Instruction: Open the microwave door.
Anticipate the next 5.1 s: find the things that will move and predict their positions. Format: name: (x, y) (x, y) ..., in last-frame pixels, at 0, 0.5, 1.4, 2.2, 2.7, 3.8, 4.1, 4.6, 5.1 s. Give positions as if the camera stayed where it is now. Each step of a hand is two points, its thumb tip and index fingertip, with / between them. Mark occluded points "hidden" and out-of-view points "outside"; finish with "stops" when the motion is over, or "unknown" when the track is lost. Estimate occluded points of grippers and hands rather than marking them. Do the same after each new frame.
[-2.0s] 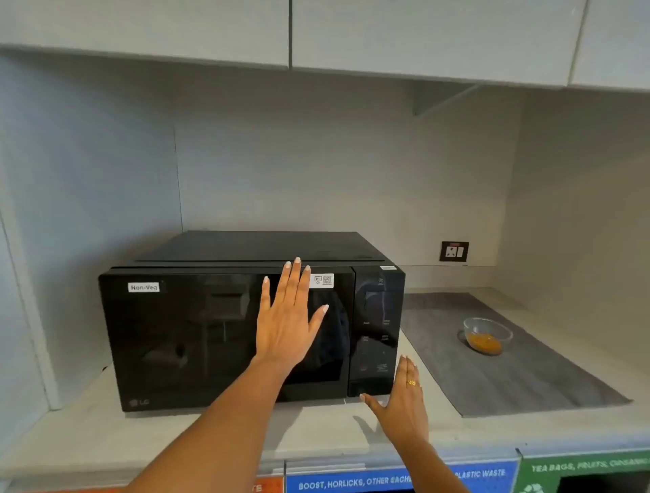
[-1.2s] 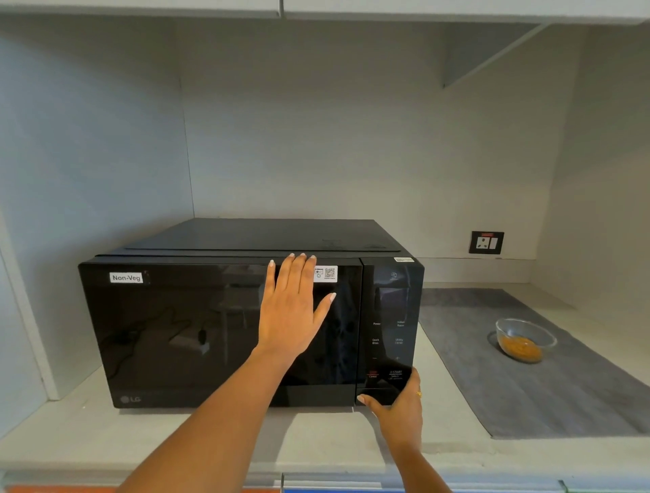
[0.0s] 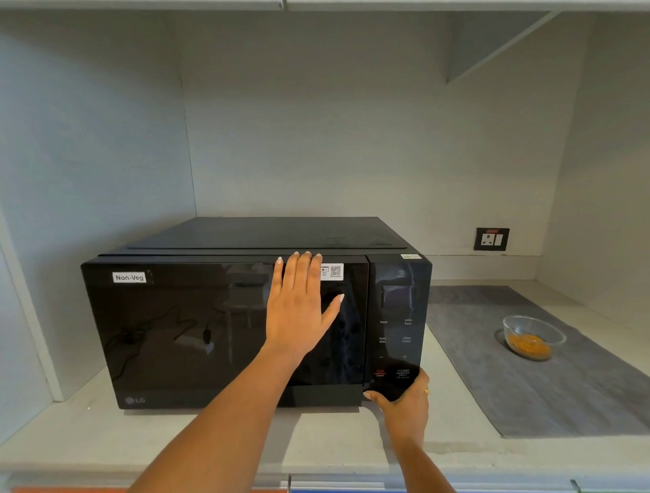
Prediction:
black microwave door: (232, 333) (230, 341) (231, 340) (224, 361) (213, 379) (100, 415) (86, 405) stops
left hand: (336, 291)/(307, 261) (339, 296)/(307, 262) (340, 307)/(303, 277) (308, 374)/(268, 304) outside/(175, 371) unknown
right hand: (366, 391)/(404, 367) (369, 391)/(404, 369) (372, 389)/(408, 368) (341, 446)/(330, 438) outside outside outside outside unknown

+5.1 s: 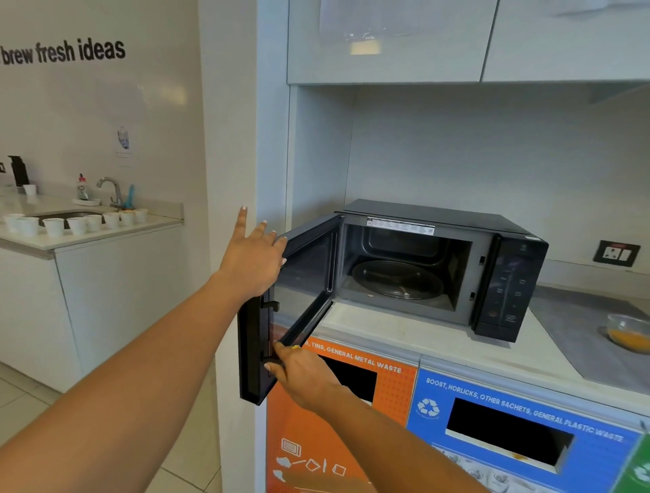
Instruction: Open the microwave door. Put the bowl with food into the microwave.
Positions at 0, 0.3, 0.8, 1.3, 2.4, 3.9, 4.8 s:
black microwave door: (292, 298) (249, 305) stops
glass bowl of orange food: (630, 333) (630, 333) (630, 333) (630, 333) (630, 333) (632, 333) (571, 345)
left hand: (283, 256)/(283, 234) (324, 273)/(322, 247) (407, 323)/(402, 297) (538, 354)/(527, 333) (635, 341)/(594, 322) (639, 352)/(613, 325) (580, 367)/(542, 330)
right hand: (267, 360)/(276, 338) (303, 358)/(311, 333) (417, 361)/(429, 340) (548, 370)/(560, 357) (638, 346)/outside (626, 350)/(634, 335) (564, 365)/(586, 348)

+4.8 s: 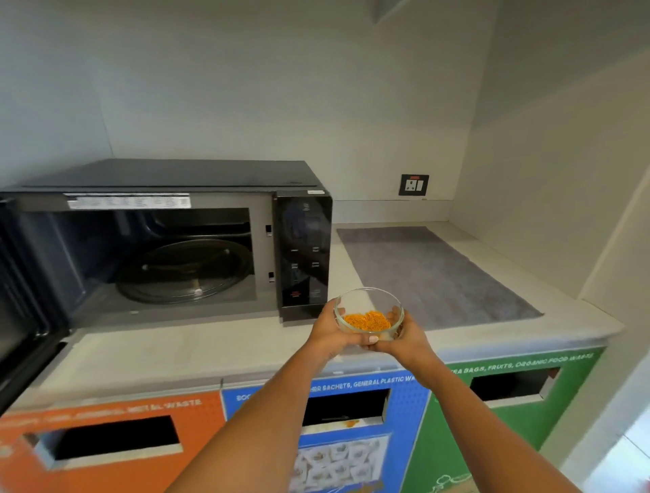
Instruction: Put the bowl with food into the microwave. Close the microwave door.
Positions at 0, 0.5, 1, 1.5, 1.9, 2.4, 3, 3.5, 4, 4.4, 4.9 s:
glass bowl of orange food: (369, 315) (249, 341) (148, 342) (156, 304) (165, 271) (174, 254) (179, 251) (178, 252) (172, 257) stops
left hand: (377, 342)/(344, 300) (252, 370)/(230, 323) (150, 375)/(132, 326) (158, 331)/(142, 294) (169, 292)/(155, 265) (179, 271)/(174, 251) (184, 266)/(181, 248) (180, 264)/(167, 250) (157, 277)/(128, 260) (95, 278)/(56, 256) outside
right hand: (361, 346)/(383, 311) (230, 380)/(267, 334) (125, 385)/(171, 332) (137, 338)/(177, 295) (153, 294)/(184, 263) (165, 275)/(183, 257) (171, 271)/(184, 255) (173, 273)/(192, 254) (155, 306)/(190, 277) (62, 387)/(120, 334) outside

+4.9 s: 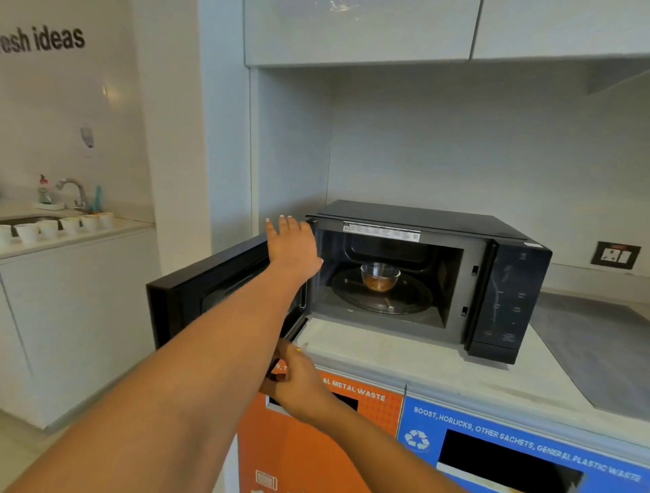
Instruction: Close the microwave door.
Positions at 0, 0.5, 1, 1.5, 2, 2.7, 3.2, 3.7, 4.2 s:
black microwave door: (234, 310) (254, 323) (324, 332) (359, 312) (366, 301) (368, 295) (368, 291) stops
left hand: (321, 256)/(299, 217) (295, 264)/(268, 248) (382, 269)/(341, 249) (471, 255)/(416, 237) (497, 247)/(459, 226) (497, 269)/(471, 224) (496, 264)/(467, 221) stops
right hand: (238, 377)/(256, 341) (203, 395)/(235, 339) (333, 358)/(350, 332) (457, 330)/(470, 320) (489, 308)/(494, 306) (482, 299)/(490, 291) (482, 291)/(489, 286) (481, 287)/(488, 285) (478, 289)/(546, 282)

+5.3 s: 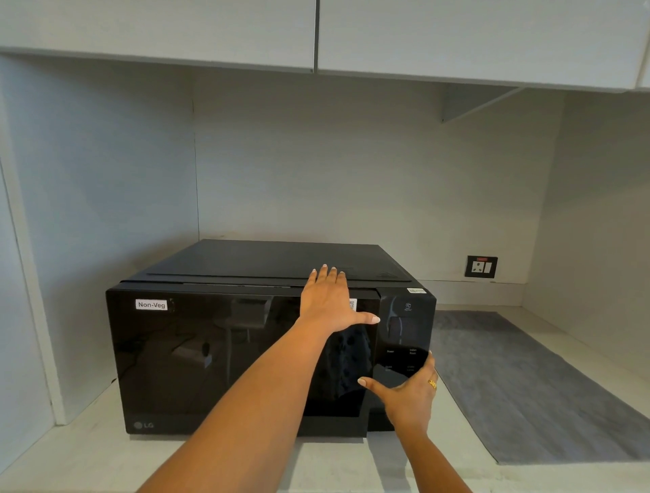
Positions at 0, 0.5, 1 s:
left hand: (378, 316)/(342, 266) (377, 312)/(341, 265) (366, 288)/(336, 257)
right hand: (360, 375)/(422, 349) (360, 373)/(421, 351) (366, 356)/(429, 338)

